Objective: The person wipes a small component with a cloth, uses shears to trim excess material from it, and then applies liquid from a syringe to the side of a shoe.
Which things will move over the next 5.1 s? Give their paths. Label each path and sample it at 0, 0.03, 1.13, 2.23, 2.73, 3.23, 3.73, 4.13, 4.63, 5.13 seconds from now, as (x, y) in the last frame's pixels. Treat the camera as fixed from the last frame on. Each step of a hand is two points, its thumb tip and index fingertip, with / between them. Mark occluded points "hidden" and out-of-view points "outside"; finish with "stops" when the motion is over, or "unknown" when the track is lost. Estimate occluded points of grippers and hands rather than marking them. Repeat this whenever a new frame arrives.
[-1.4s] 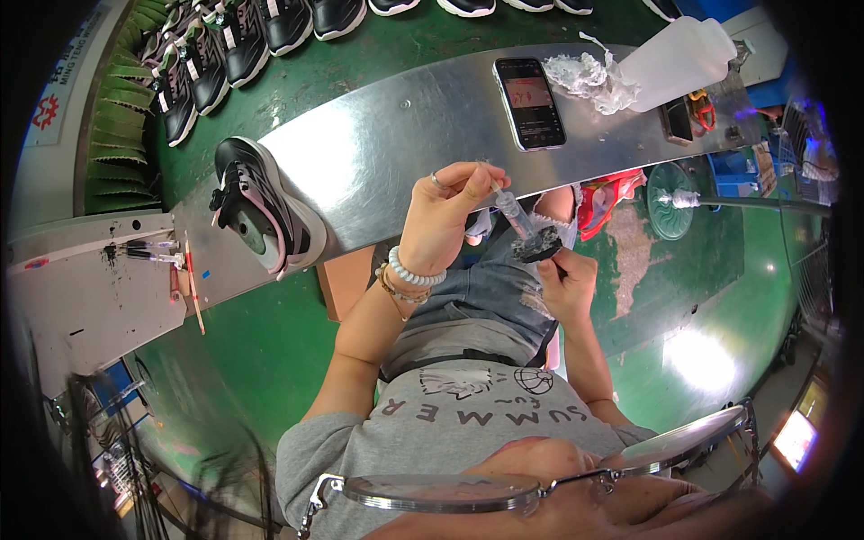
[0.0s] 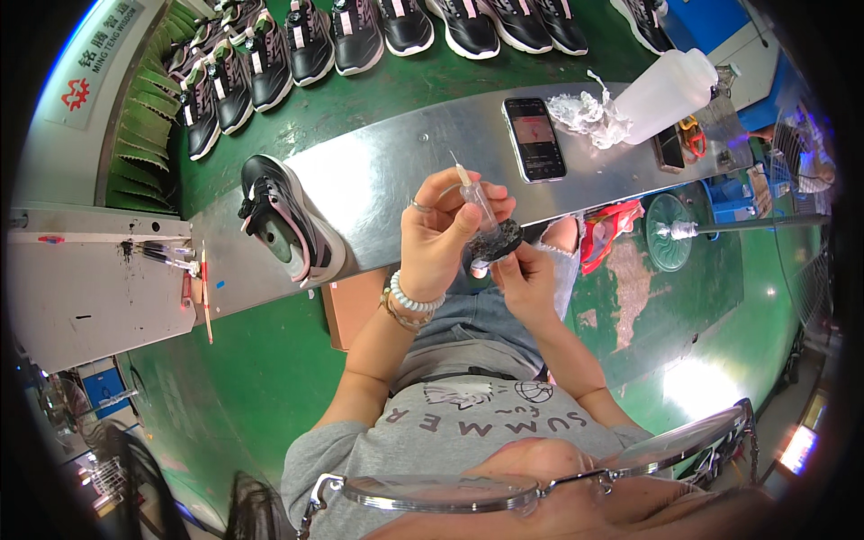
clear syringe with black-wrapped flange: (487, 225) (488, 226) (490, 207) (581, 159) (606, 171) (573, 176) (498, 222) (485, 242) (484, 280) (501, 284)
black and pink sneaker with white sole: (290, 219) (290, 219) (290, 219) (290, 219) (315, 226) (381, 203) (382, 200) (373, 195) (365, 210) (356, 226)
left hand: (481, 208)/(480, 178) (484, 211)/(484, 179) (487, 224)/(487, 192) (207, 166)/(220, 163) (262, 147)/(263, 143) (359, 168)/(344, 114) (370, 175)/(352, 105) (339, 153)/(329, 101) (282, 135)/(292, 110) (263, 131)/(283, 133)
right hand: (487, 257)/(493, 249) (483, 260)/(501, 237) (479, 209)/(448, 212) (553, 184)/(563, 148) (622, 192)/(590, 160) (654, 270)/(599, 231) (616, 294)/(531, 298) (574, 304)/(512, 309) (559, 334)/(511, 332) (555, 335)/(515, 337)

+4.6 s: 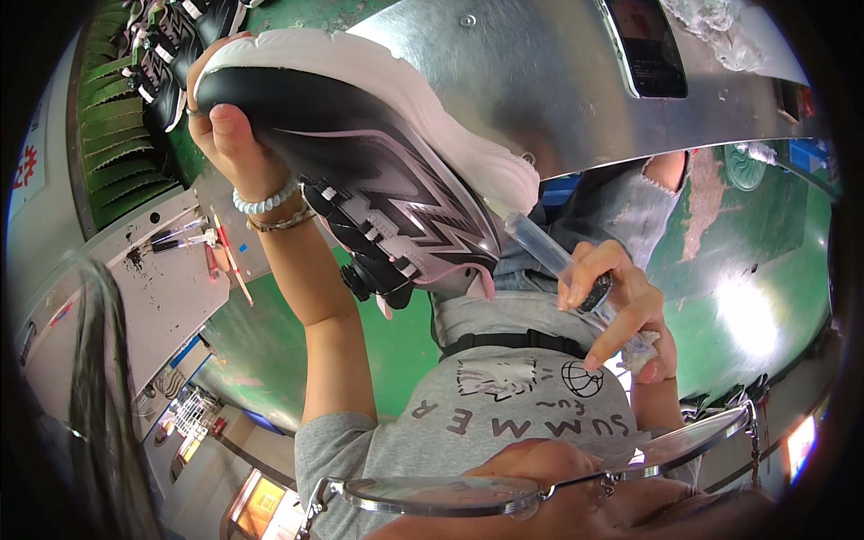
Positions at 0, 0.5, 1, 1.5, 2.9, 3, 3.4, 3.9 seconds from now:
clear syringe with black-wrapped flange: (572, 275) (591, 267) (572, 220) (561, 267) (695, 342) (694, 339) (666, 327) (715, 265)
black and pink sneaker with white sole: (385, 169) (384, 160) (393, 152) (444, 207) (508, 158) (507, 151) (499, 100) (443, 89)
left hand: (206, 110)/(236, 43) (219, 78)/(255, 62) (274, 177)/(293, 180) (399, 303)/(402, 274) (623, 235)/(647, 159) (629, 217)/(645, 157) (638, 158)/(645, 149) (570, 138)/(581, 127)
right hand: (650, 387)/(595, 367) (644, 364)/(598, 349) (639, 295)/(567, 284) (639, 333)/(561, 330) (687, 460)/(658, 446) (661, 445)/(655, 438) (639, 465)/(612, 400) (647, 338)/(666, 277)

